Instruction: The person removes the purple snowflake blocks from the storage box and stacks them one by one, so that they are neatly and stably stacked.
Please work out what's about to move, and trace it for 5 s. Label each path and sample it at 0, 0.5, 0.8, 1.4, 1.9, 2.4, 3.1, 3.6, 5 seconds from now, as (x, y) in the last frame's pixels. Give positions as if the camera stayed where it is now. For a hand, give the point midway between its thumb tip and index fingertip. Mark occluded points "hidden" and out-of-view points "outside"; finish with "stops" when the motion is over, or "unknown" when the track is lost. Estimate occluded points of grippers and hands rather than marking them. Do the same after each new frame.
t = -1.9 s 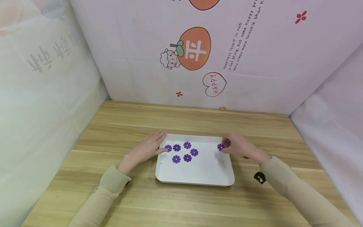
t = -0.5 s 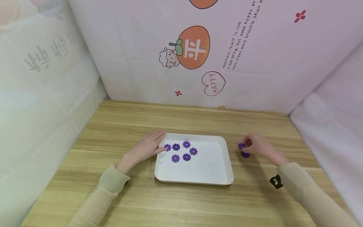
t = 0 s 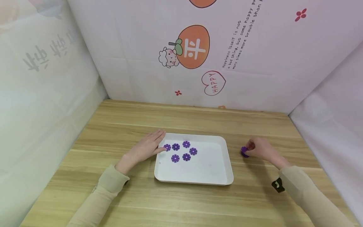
right hand: (250, 152) (251, 154) (251, 155) (251, 154) (250, 154) (251, 154) (248, 147) (239, 145) (213, 144)

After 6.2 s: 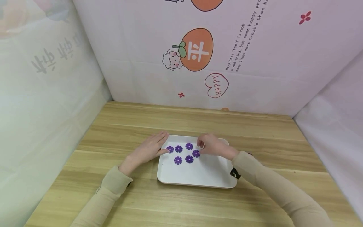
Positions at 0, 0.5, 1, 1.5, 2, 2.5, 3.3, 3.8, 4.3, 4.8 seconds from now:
purple snowflake block: (196, 153) (196, 153) (196, 153) (195, 152) (195, 153) (198, 153) (207, 149) (214, 150) (221, 149) (229, 147)
right hand: (203, 150) (201, 153) (201, 153) (200, 154) (200, 154) (202, 154) (212, 151) (218, 152) (226, 151) (233, 150)

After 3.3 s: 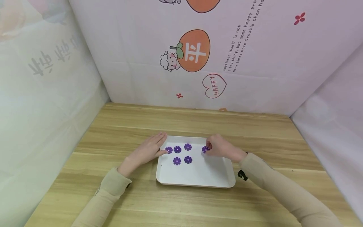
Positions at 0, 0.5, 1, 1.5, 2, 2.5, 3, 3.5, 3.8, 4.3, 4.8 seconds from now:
purple snowflake block: (205, 149) (212, 150) (219, 149) (227, 147) (234, 148) (240, 150) (243, 151) (246, 153) stops
right hand: (210, 151) (216, 152) (224, 150) (231, 149) (239, 151) (245, 153) (249, 154) (252, 156) stops

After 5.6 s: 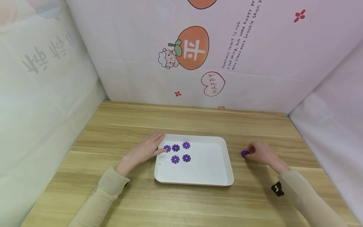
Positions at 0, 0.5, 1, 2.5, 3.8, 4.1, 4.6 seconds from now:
right hand: (251, 155) (251, 153) (247, 148) (219, 143) (198, 145) (195, 147) (192, 147)

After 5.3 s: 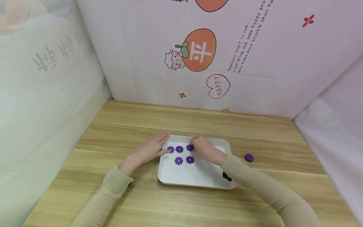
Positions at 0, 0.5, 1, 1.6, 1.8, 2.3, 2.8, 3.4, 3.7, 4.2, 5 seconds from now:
purple snowflake block: (190, 148) (191, 149) (191, 149) (191, 150) (192, 150) (193, 150) (198, 150) (205, 146) (211, 146) (219, 144) (235, 147)
right hand: (195, 150) (196, 151) (197, 151) (197, 151) (198, 151) (199, 152) (203, 151) (211, 148) (216, 148) (225, 147) (241, 149)

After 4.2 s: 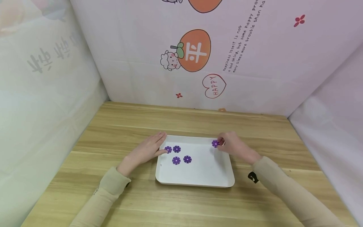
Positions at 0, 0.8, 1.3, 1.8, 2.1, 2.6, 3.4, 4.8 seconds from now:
purple snowflake block: (216, 143) (231, 146) (238, 148) (243, 151) (246, 151) stops
right hand: (221, 146) (237, 148) (245, 151) (250, 153) (252, 154) stops

